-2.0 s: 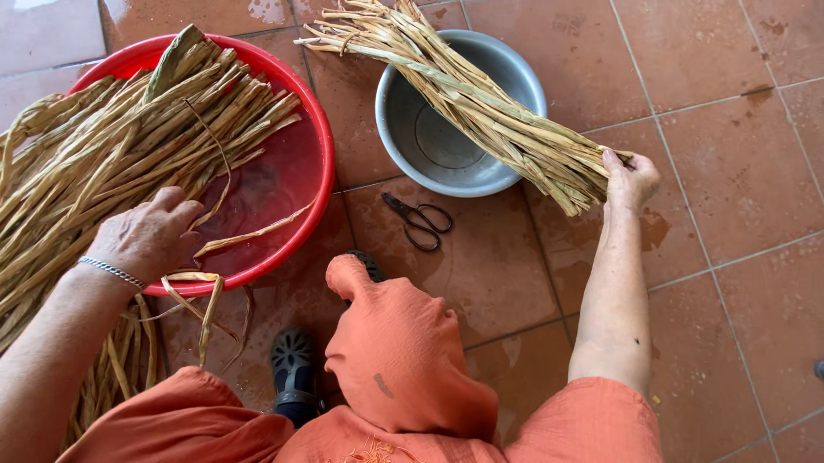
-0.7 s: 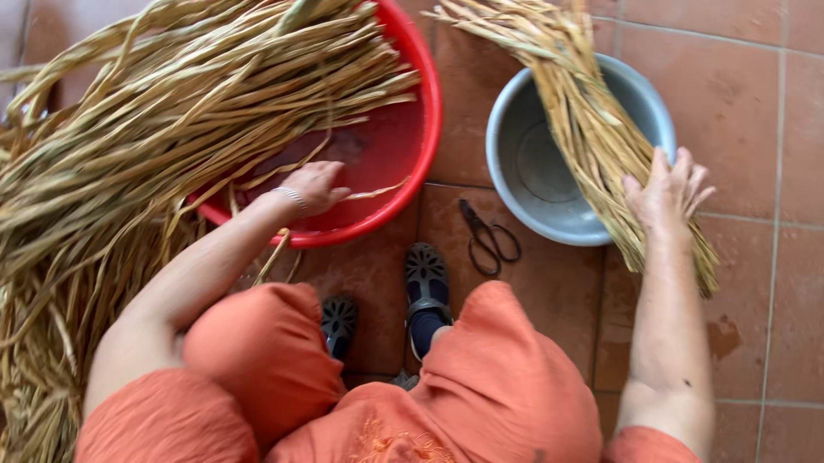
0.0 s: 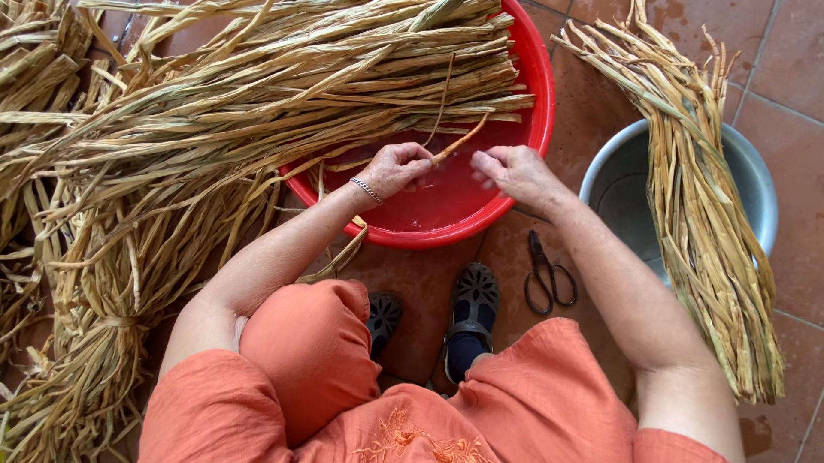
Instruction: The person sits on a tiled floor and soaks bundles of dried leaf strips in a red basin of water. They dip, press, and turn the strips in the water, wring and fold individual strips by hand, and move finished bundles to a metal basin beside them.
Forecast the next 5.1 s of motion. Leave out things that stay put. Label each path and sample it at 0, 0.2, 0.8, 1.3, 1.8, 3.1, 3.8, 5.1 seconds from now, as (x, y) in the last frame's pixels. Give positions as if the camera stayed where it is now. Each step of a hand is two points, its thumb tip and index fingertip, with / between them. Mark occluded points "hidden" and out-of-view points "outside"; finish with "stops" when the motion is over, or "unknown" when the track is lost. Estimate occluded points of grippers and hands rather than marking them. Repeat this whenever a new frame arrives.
small bunch of leaf strips: (444, 152) (459, 160) (358, 109) (239, 110) (287, 141) (424, 149) (433, 160) (434, 161)
left hand: (432, 163)/(435, 167) (443, 169)/(445, 177) (357, 81)/(370, 84) (144, 29)/(155, 30) (342, 182)/(346, 175) (409, 148)/(421, 131) (417, 155)/(417, 146) (431, 156)/(439, 151)
right hand: (476, 159)/(474, 168) (483, 128)/(472, 136) (435, 171)/(430, 158) (398, 206)/(392, 180) (409, 214)/(406, 202) (456, 169)/(452, 161) (449, 167)/(447, 162) (445, 162)/(440, 153)

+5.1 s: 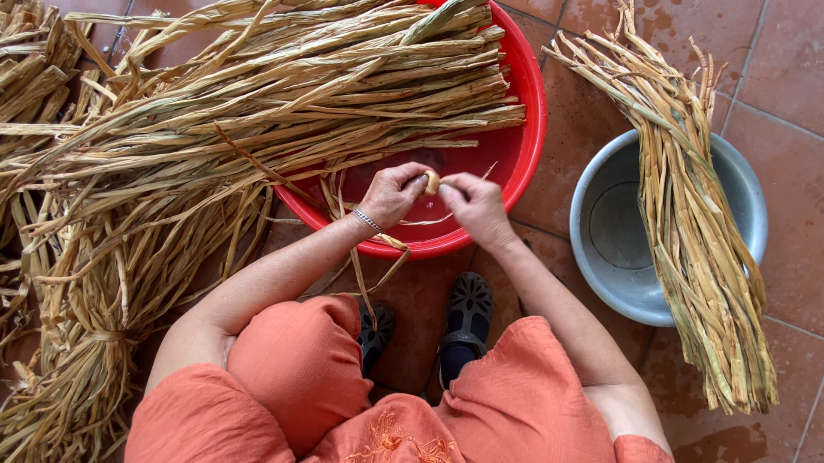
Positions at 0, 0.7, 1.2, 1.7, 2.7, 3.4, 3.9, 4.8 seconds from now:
small bunch of leaf strips: (431, 183) (452, 182) (470, 179) (499, 199) (497, 196) (423, 208) (443, 219) (477, 201)
left hand: (428, 180)/(436, 175) (433, 209)/(439, 190) (472, 185)/(469, 207) (471, 215)/(462, 232) (385, 214)/(380, 212) (398, 177)/(409, 146) (435, 194)/(436, 187) (452, 207)/(447, 208)
right hand: (442, 188)/(438, 179) (490, 153)/(480, 156) (485, 154)/(469, 168) (576, 147)/(559, 154) (690, 150)/(663, 153) (455, 165)/(451, 164) (487, 149)/(478, 150) (573, 138)/(559, 141)

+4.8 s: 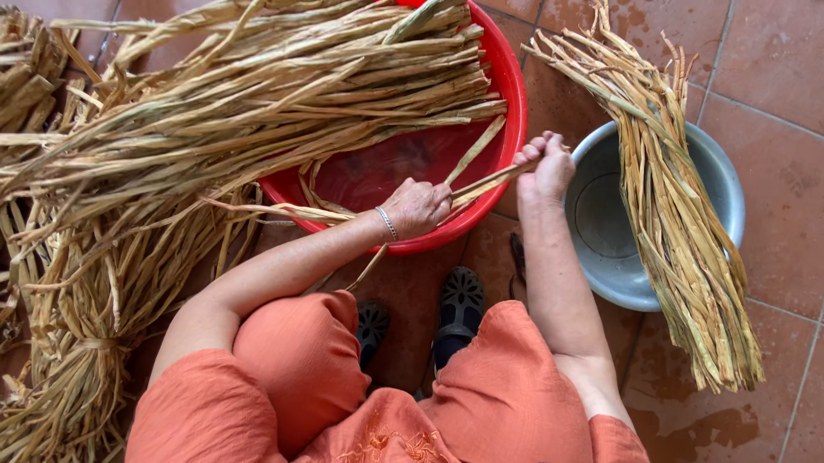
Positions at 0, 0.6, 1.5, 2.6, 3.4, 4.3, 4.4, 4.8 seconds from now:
small bunch of leaf strips: (470, 193) (495, 192) (454, 216) (462, 197) (491, 186) (423, 206) (437, 206) (450, 208)
left hand: (446, 200)/(440, 201) (387, 206)/(381, 205) (423, 180)/(436, 175) (453, 183)/(456, 194) (421, 207)/(419, 201) (368, 174)/(370, 173) (373, 143)/(374, 136) (395, 150)/(389, 156)
right hand: (561, 127)/(547, 131) (685, 145)/(677, 145) (503, 158)/(489, 157) (488, 145)/(475, 147) (633, 140)/(626, 137) (434, 168)/(427, 172) (439, 163)/(432, 167) (464, 150)/(455, 152)

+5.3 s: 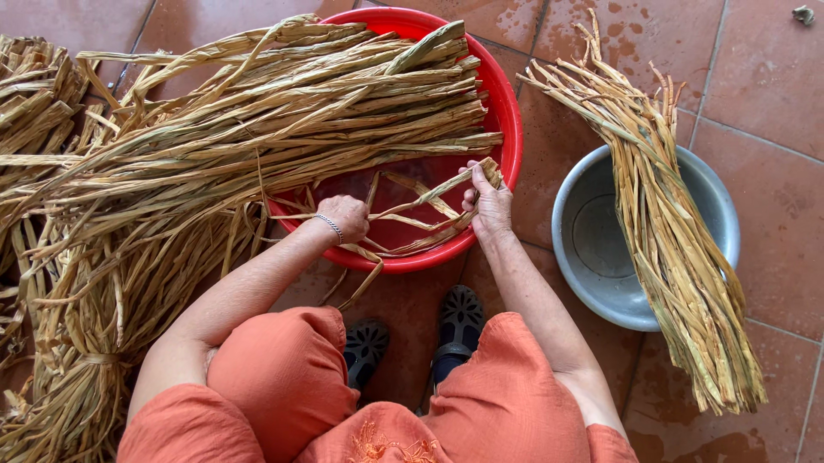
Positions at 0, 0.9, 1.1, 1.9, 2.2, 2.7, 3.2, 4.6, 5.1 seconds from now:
small bunch of leaf strips: (444, 225) (457, 209) (474, 208) (481, 197) (466, 186) (420, 212) (439, 224) (440, 198) (433, 189)
left hand: (363, 223)/(365, 220) (431, 209)/(437, 208) (430, 220)/(426, 222) (375, 213)/(372, 209) (350, 205)/(358, 186) (375, 172)/(376, 164) (381, 167)/(386, 160) (424, 187)/(422, 186) (424, 183)/(418, 196)
right hand: (474, 162)/(471, 159) (504, 157)/(497, 160) (549, 154)/(536, 158) (644, 160)/(625, 164) (558, 138)/(553, 136) (420, 187)/(416, 189) (452, 166)/(439, 167) (433, 174)/(430, 171) (438, 149)/(427, 164)

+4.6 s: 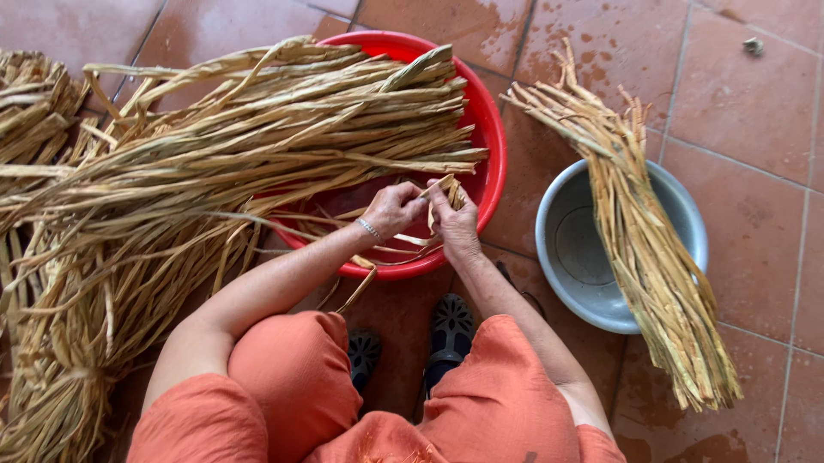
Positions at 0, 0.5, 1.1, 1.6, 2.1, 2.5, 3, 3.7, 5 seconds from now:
small bunch of leaf strips: (440, 212) (435, 203) (373, 187) (418, 172) (435, 179) (434, 184) (444, 187) (384, 190) (413, 177)
left hand: (424, 201)/(422, 200) (426, 197)/(420, 210) (370, 131)/(373, 156) (392, 178)/(392, 193) (387, 203)/(387, 205) (382, 214)/(379, 212) (359, 220)/(355, 221) (336, 218)/(337, 216) (383, 179)/(382, 171)
right hand: (434, 188)/(431, 186) (440, 165)/(429, 179) (379, 107)/(369, 112) (472, 119)/(459, 120) (539, 136)/(525, 139) (558, 144)/(550, 147) (585, 160)/(580, 160) (417, 158)/(416, 159) (437, 153)/(438, 150)

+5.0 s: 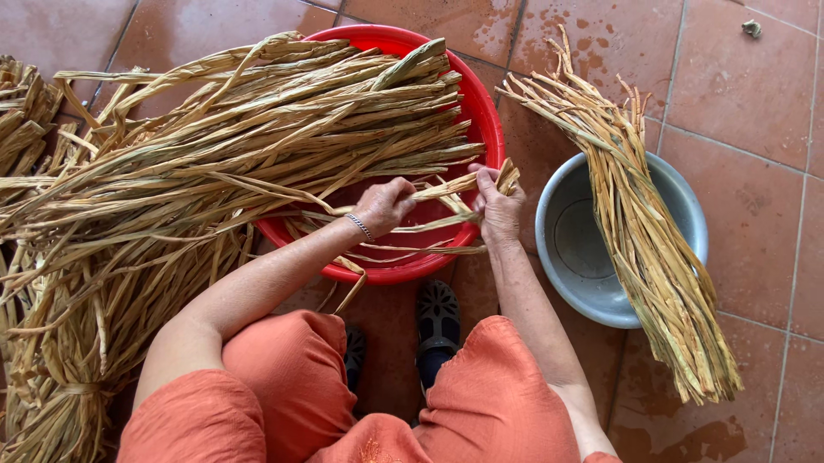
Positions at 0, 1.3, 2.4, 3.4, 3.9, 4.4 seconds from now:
small bunch of leaf strips: (451, 199) (431, 202) (433, 212) (449, 205) (397, 223) (408, 208)
left hand: (413, 203)/(411, 192) (398, 179)/(399, 171) (428, 215)/(430, 200) (416, 207)/(420, 202) (395, 206)/(390, 223) (383, 218)/(371, 216)
right hand: (482, 171)/(482, 167) (435, 202)/(433, 200) (433, 210)/(430, 197) (483, 170)/(481, 172) (411, 187)/(403, 186) (466, 169)/(454, 172)

